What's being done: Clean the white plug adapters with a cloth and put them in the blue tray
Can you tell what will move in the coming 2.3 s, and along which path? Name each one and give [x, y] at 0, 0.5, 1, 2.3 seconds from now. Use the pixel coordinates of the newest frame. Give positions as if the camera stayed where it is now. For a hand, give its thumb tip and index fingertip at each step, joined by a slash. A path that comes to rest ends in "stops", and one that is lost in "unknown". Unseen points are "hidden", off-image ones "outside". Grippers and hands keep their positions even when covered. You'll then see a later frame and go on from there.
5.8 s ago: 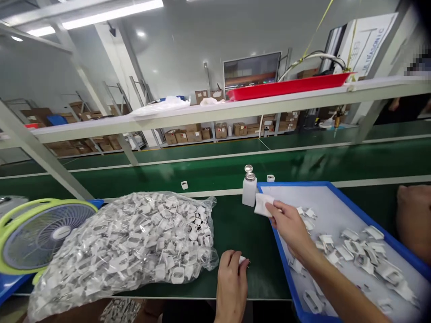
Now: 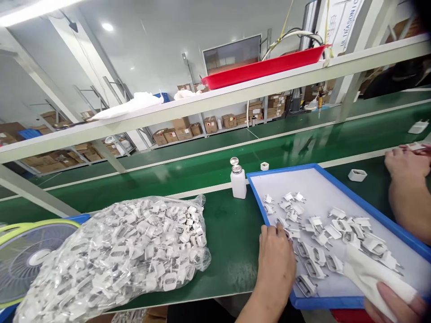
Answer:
white cleaning cloth: hidden hidden [240, 166] [244, 270]
white plug adapter: hidden hidden [204, 226] [233, 265]
left hand: [289, 244]/[284, 221] [187, 239]/[198, 233] [205, 235]/[211, 220] [231, 270]/[238, 256]

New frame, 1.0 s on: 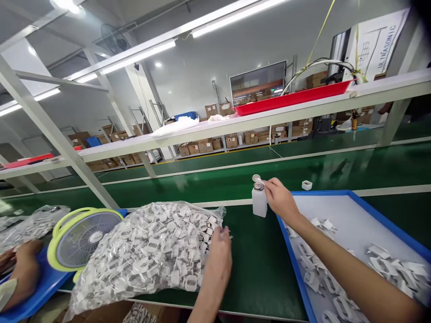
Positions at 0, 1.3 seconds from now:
white cleaning cloth: [263, 183] [262, 290]
white plug adapter: [224, 235] [251, 283]
left hand: [225, 244]/[231, 231] [249, 287]/[256, 274]
right hand: [261, 188]/[263, 186] [267, 312]/[250, 281]

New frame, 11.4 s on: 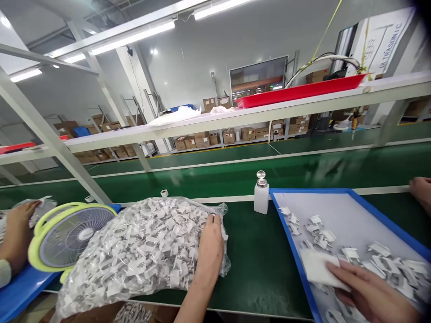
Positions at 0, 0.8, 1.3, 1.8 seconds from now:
white cleaning cloth: hidden [263, 180] [268, 223] [257, 274]
white plug adapter: hidden [264, 267] [263, 262] [251, 282]
left hand: [211, 233]/[223, 228] [256, 258]/[269, 260] [265, 269]/[263, 257] [251, 292]/[257, 277]

